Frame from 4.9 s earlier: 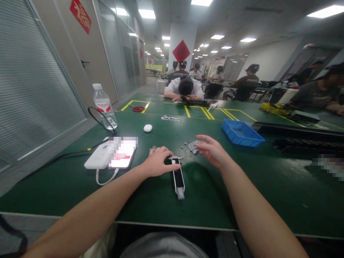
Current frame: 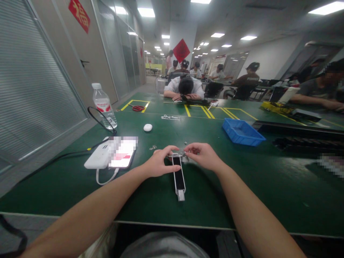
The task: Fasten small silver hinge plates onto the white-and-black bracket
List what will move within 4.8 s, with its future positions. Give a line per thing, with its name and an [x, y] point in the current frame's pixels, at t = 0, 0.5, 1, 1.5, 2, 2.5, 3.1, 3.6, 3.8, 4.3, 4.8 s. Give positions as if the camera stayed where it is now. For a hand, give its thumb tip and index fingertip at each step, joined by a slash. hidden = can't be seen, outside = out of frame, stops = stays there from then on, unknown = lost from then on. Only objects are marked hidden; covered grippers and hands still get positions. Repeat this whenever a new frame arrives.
left hand: [179, 168]/[179, 151] [179, 168]/[179, 151] [179, 168]/[179, 151] [179, 168]/[179, 151] [179, 168]/[179, 151] [179, 168]/[179, 151] [179, 168]/[179, 150] [178, 168]/[179, 151] [178, 168]/[179, 151] [178, 168]/[178, 151] [179, 176]/[179, 151]
right hand: [186, 154]/[184, 154] [186, 157]/[185, 155] [186, 157]/[185, 155] [185, 158]/[185, 156] [185, 158]/[185, 157] [185, 159]/[181, 152] [184, 158]/[181, 152] [186, 158]/[182, 152] [184, 157]/[182, 152] [181, 157]/[180, 153] [172, 162]/[177, 155]

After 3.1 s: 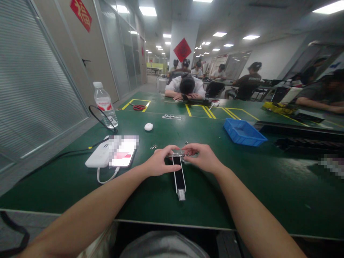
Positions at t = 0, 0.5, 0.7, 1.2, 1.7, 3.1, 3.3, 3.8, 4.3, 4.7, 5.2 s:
white-and-black bracket: [180, 176] [179, 176] [179, 176] [179, 177] [179, 180] [191, 180] [190, 180] [194, 178] [210, 164] [213, 164] [204, 166]
silver hinge plate: hidden hidden hidden hidden [199, 147] [199, 147] [199, 147] [199, 147] [199, 147] [203, 150] [182, 159]
left hand: [179, 167]/[180, 150] [179, 167]/[180, 150] [179, 167]/[180, 150] [179, 168]/[179, 151] [180, 175]/[180, 150] [181, 177]/[181, 151] [181, 176]/[181, 151] [180, 171]/[181, 151] [181, 158]/[181, 149] [201, 158]/[204, 149] [180, 160]/[178, 159]
right hand: [185, 158]/[181, 152] [187, 158]/[183, 151] [185, 157]/[183, 151] [182, 156]/[180, 152] [173, 162]/[177, 155] [179, 164]/[179, 156] [179, 163]/[180, 156] [182, 161]/[182, 154] [203, 147]/[205, 144] [207, 146]/[209, 143] [197, 148]/[198, 146]

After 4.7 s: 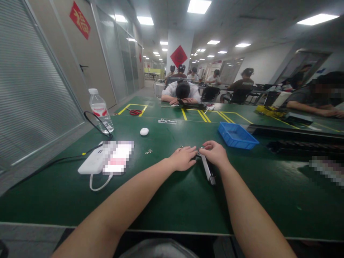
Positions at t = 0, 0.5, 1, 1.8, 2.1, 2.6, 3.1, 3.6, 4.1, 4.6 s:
white-and-black bracket: [207, 168] [198, 170] [190, 177] stops
silver hinge plate: [197, 155] [175, 163] [166, 162] [170, 176] [170, 176] [170, 176] [166, 167] [166, 167] [168, 165] [169, 160]
left hand: [195, 162]/[198, 153] [174, 164]/[173, 164] [168, 165]/[170, 160] [171, 162]/[171, 160] [172, 166]/[168, 166] [176, 184]/[174, 171] [168, 173]/[174, 162] [168, 173]/[172, 161] [168, 167]/[173, 161] [173, 161]/[169, 155]
right hand: [201, 151]/[204, 148] [191, 153]/[192, 150] [181, 160]/[182, 157] stops

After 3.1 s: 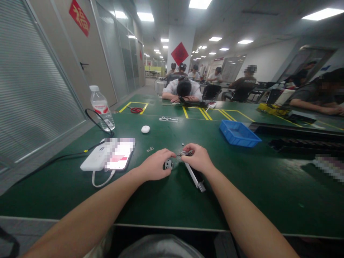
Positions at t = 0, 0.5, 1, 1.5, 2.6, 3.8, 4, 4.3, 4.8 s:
silver hinge plate: [168, 164] [168, 164] [170, 162] [171, 157] [175, 158] stops
left hand: [169, 170]/[176, 159] [169, 170]/[174, 158] [169, 164]/[175, 158] [175, 158]/[171, 152] [174, 160]/[172, 153] [172, 150]/[177, 144] [178, 150]/[183, 142] [180, 150]/[185, 146] [167, 150]/[170, 152]

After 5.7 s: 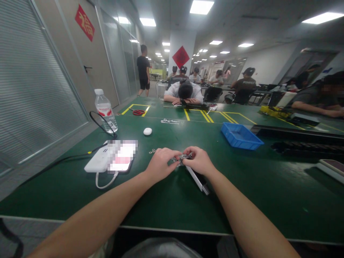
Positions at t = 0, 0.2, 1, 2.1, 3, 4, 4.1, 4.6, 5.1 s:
left hand: [178, 162]/[182, 156] [177, 162]/[181, 156] [177, 161]/[179, 157] [177, 161]/[180, 159] [176, 160]/[178, 161] [175, 161]/[175, 160] stops

